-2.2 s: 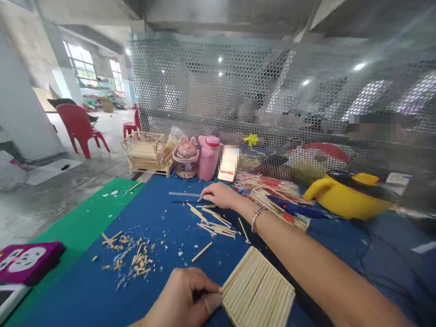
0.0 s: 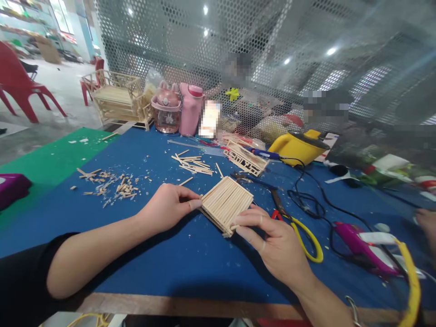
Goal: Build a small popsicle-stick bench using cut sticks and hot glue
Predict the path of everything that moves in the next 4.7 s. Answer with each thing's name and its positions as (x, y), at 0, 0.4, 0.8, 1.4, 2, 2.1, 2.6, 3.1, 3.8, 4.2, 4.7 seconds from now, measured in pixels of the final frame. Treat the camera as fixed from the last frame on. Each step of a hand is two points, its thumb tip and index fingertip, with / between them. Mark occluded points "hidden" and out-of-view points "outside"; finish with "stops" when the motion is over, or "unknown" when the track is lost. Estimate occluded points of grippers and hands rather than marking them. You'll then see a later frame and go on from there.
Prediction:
short wooden stick piece: (234, 227) (208, 192) (207, 198) (210, 205) (207, 205) (206, 203) (209, 200) (204, 193) (205, 194) (194, 182) (183, 171)
left hand: (202, 203)/(202, 204) (209, 193)/(206, 202) (213, 200)/(208, 215) (216, 207)/(210, 222) (216, 211)/(211, 219) (216, 208)/(207, 222) (216, 203)/(218, 216) (205, 184)/(210, 208) (211, 192)/(209, 201) (179, 159)/(176, 163) (184, 170)/(185, 173)
right hand: (238, 227)/(236, 227) (209, 188)/(204, 189) (206, 194)/(202, 193) (211, 199)/(217, 180) (207, 203)/(217, 185) (210, 199)/(214, 183) (208, 204)/(205, 195) (209, 202)/(204, 194) (204, 201)/(201, 186) (195, 182)/(189, 177) (184, 177)/(174, 169)

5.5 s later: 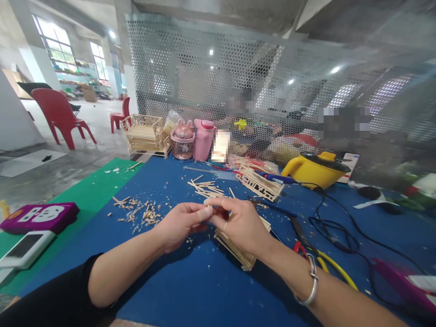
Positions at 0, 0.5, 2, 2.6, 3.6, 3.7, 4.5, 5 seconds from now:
blue-handled cutting pliers: (270, 212) (270, 212) (270, 212) (275, 213) (353, 276) (368, 288) (252, 218) (273, 227)
red and yellow scissors: (310, 254) (310, 254) (310, 254) (310, 254) (310, 254) (310, 254) (310, 254) (309, 241)
thin wooden stick: hidden (197, 210) (217, 212) (216, 210) (233, 253) (234, 254) (240, 261) (245, 264)
left hand: (215, 208)/(220, 216) (198, 194)/(197, 197) (224, 222)/(218, 232) (224, 220)/(218, 227) (239, 269)/(235, 276) (239, 268)/(235, 274) (250, 278)/(245, 284) (251, 282)/(250, 285)
right hand: (211, 213)/(202, 205) (204, 208)/(202, 210) (276, 198)/(270, 192) (288, 217)/(284, 220) unknown

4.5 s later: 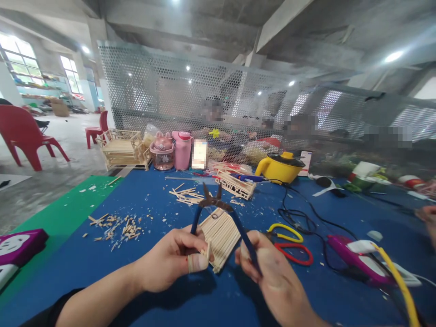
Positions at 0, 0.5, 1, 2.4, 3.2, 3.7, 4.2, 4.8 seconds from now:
blue-handled cutting pliers: (219, 214) (233, 218) (232, 223) (221, 227) (216, 232) (214, 234) (222, 214) (215, 233)
red and yellow scissors: (279, 242) (276, 229) (286, 235) stops
thin wooden stick: (208, 252) (212, 253) (213, 267) (198, 212) (201, 213) (201, 213) (207, 199) (200, 209)
left hand: (212, 262)/(211, 270) (213, 265)/(216, 270) (213, 287)/(218, 289) (200, 224)/(201, 234) (199, 230)/(199, 243) (201, 229)/(202, 242) (172, 216)/(173, 222) (198, 225)/(205, 228)
right hand: (262, 236)/(246, 250) (275, 235)/(275, 223) (234, 284)/(196, 226) (228, 237)/(213, 229) (222, 243)/(220, 238) (220, 250)/(211, 250) (228, 228)/(221, 227) (215, 249)/(210, 249)

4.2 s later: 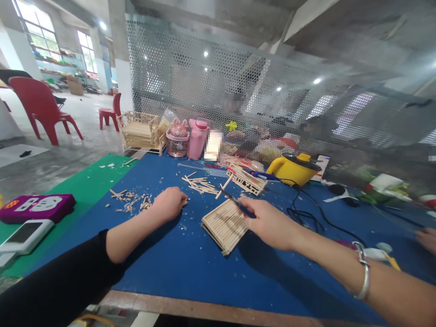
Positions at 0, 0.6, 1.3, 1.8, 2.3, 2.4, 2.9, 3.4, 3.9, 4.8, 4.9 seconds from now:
blue-handled cutting pliers: (237, 203) (231, 220) (231, 232) (239, 261) (236, 272) (236, 274) (241, 209) (223, 208) (224, 216) (228, 215) (229, 214)
thin wooden stick: (223, 187) (218, 196) (216, 214) (230, 235) (232, 249) (229, 251) (225, 196) (202, 193) (206, 204) (212, 208) (213, 208)
left hand: (186, 200)/(186, 206) (218, 210)/(221, 214) (222, 217)/(223, 219) (228, 240)/(233, 243) (236, 244)/(227, 255) (236, 246)/(224, 256) (207, 189)/(207, 209) (205, 196)/(212, 199) (215, 210)/(215, 220) (224, 215)/(218, 226) (222, 215)/(216, 228)
right hand: (243, 217)/(235, 215) (230, 233)/(225, 232) (244, 270)/(237, 258) (266, 326)/(239, 320) unknown

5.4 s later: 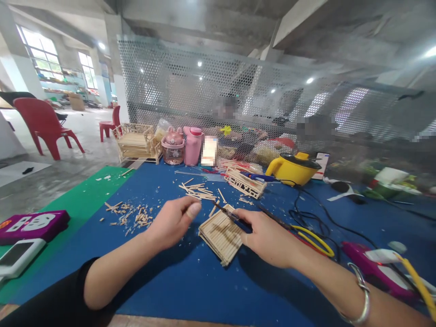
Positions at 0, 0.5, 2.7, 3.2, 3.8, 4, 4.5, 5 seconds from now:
blue-handled cutting pliers: (235, 217) (223, 237) (217, 232) (236, 210) (230, 209) (231, 210) (234, 215) (235, 213)
thin wooden stick: (213, 210) hidden hidden (221, 194) (218, 191) (220, 196) (226, 201) hidden
left hand: (200, 205)/(201, 208) (208, 221)/(212, 241) (215, 241)/(218, 232) (229, 224)/(211, 188) (219, 193)/(218, 213) (219, 198)/(218, 216) (226, 204)/(222, 213) (229, 201)/(225, 211)
right hand: (235, 233)/(225, 223) (234, 261)/(208, 246) (198, 263)/(189, 237) (231, 235)/(229, 227) (252, 250)/(225, 229) (250, 251)/(230, 232) (249, 252)/(223, 227) (227, 226)/(220, 216)

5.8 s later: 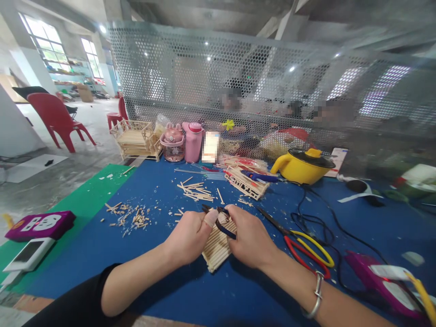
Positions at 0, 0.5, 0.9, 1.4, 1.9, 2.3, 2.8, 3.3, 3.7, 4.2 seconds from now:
wooden stick bench panel: (218, 243) (218, 243) (218, 243) (218, 243) (221, 239) (222, 228) stops
blue-handled cutting pliers: (221, 219) (245, 200) (222, 202) (200, 202) (257, 212) (256, 218) (253, 212) (250, 217) (250, 217) (248, 233)
left hand: (217, 209)/(204, 236) (203, 214)/(194, 231) (171, 187)/(171, 206) (179, 196)/(164, 203) (204, 231)/(197, 238) (207, 199)/(198, 208) (177, 207)/(181, 207) (181, 219)/(183, 221) (181, 212)/(187, 211) (183, 217)/(183, 221)
right hand: (229, 233)/(228, 226) (254, 217)/(239, 203) (241, 212)/(223, 183) (220, 205)/(201, 177) (262, 239)/(249, 224) (264, 243)/(252, 232) (250, 217)/(255, 214) (244, 223)/(253, 216) (247, 222)/(257, 213) (246, 223)/(242, 210)

